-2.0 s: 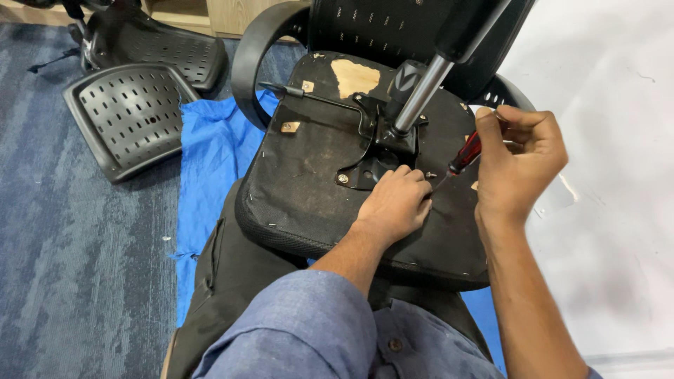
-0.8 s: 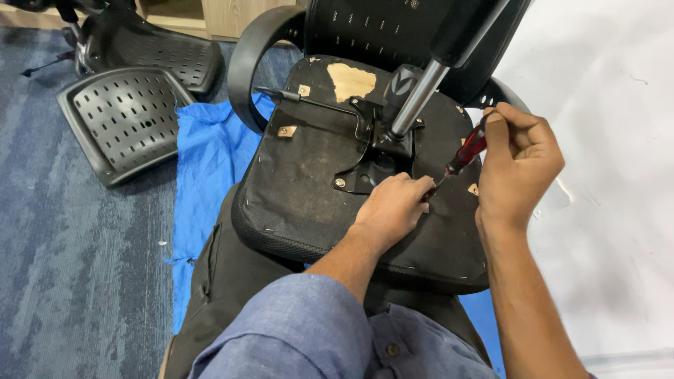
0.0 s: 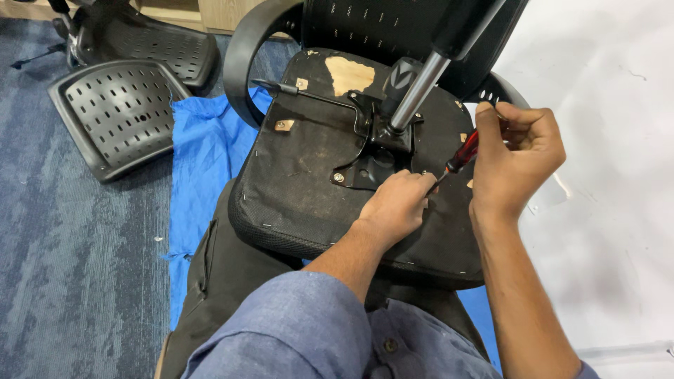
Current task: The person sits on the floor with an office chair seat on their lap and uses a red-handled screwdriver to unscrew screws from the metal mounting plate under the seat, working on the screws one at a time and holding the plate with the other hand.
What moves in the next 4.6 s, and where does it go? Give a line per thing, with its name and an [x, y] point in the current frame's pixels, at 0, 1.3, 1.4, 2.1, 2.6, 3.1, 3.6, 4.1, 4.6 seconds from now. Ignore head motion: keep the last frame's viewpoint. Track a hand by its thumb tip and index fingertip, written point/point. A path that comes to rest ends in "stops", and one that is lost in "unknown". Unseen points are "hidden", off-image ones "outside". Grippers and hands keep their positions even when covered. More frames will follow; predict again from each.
right hand: [483, 105]/[495, 115] [501, 107]/[502, 110] [497, 111]/[500, 110] [489, 107]/[500, 119] [492, 116]/[500, 117] [485, 112]/[501, 121] [481, 108]/[491, 108] [492, 105]/[490, 106] [498, 110]/[494, 109]

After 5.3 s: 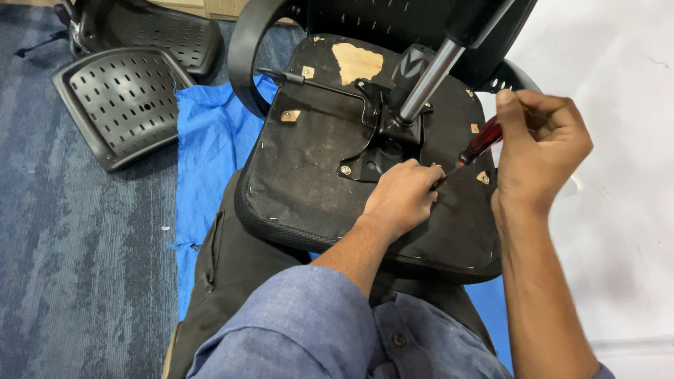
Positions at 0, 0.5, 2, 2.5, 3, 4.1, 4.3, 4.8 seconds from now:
right hand: [505, 89]/[514, 98] [486, 85]/[499, 94] [503, 103]/[506, 105] [509, 104]/[508, 104] [509, 103]/[506, 105] [484, 89]/[498, 99] [507, 105]/[513, 102] [505, 95]/[504, 95]

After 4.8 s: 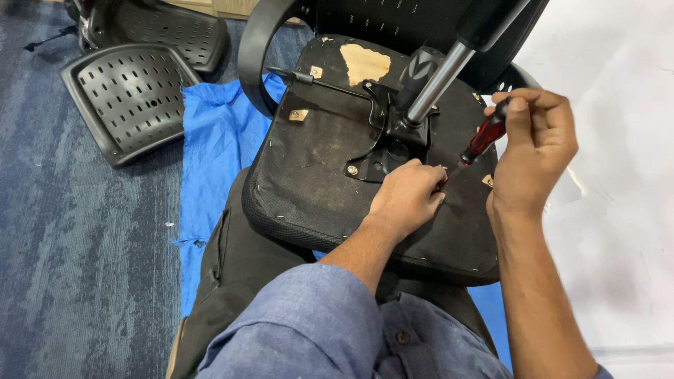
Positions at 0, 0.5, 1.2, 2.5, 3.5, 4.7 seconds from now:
red-handled screwdriver: [481, 139] [484, 139] [483, 144] [490, 141] [493, 148] [486, 141]
right hand: [513, 98]/[513, 98] [515, 106]/[511, 104] [502, 91]/[514, 100] [520, 88]/[523, 96] [526, 94]/[533, 105] [521, 111]/[520, 112]

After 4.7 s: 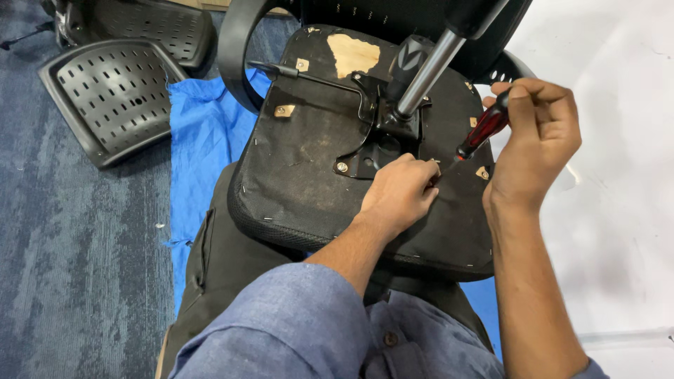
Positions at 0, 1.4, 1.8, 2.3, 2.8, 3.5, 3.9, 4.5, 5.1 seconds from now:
right hand: [516, 99]/[514, 101] [516, 93]/[513, 97] [515, 93]/[515, 95] [516, 99]/[514, 100] [516, 95]/[509, 98] [504, 74]/[512, 85] [503, 79]/[514, 87] [506, 76]/[510, 83] [525, 96]/[521, 96]

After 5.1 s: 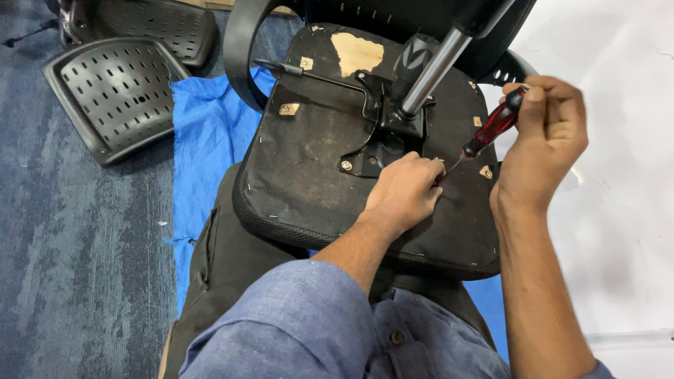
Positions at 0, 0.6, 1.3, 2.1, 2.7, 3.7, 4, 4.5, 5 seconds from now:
left hand: [439, 189]/[437, 183] [437, 189]/[441, 180] [440, 188]/[440, 180] [435, 195]/[443, 174] [433, 197]/[439, 181] [433, 190]/[439, 177] [423, 153]/[424, 136] [498, 14]/outside outside/[494, 9]
right hand: [532, 94]/[527, 94] [527, 92]/[525, 92] [513, 76]/[515, 85] [509, 76]/[521, 82] [520, 85]/[529, 89] [534, 99]/[539, 96] [548, 99]/[537, 94] [530, 86]/[534, 90] [534, 84]/[537, 86]

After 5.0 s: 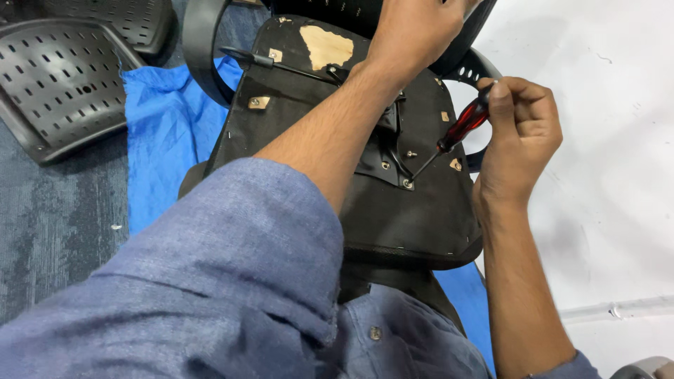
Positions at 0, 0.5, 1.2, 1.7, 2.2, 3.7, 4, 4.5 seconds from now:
red-handled screwdriver: [462, 125] [466, 131] [468, 134] [453, 128] [453, 125] [517, 132] stops
small silver screw: [408, 184] [413, 185] hidden hidden hidden [394, 186] [396, 185] hidden
left hand: outside/[459, 6] [421, 95]/[410, 75] [411, 186]/[410, 180] [401, 185]/[400, 179] [404, 185]/[398, 173] [402, 191]/[396, 178] [397, 185]/[397, 183] [395, 186]/[399, 182]
right hand: [498, 82]/[500, 84] [491, 88]/[505, 90] [514, 108]/[515, 105] [490, 96]/[488, 94] [495, 88]/[489, 93] [555, 95]/[578, 94] [549, 105]/[572, 101] [551, 101]/[571, 103]

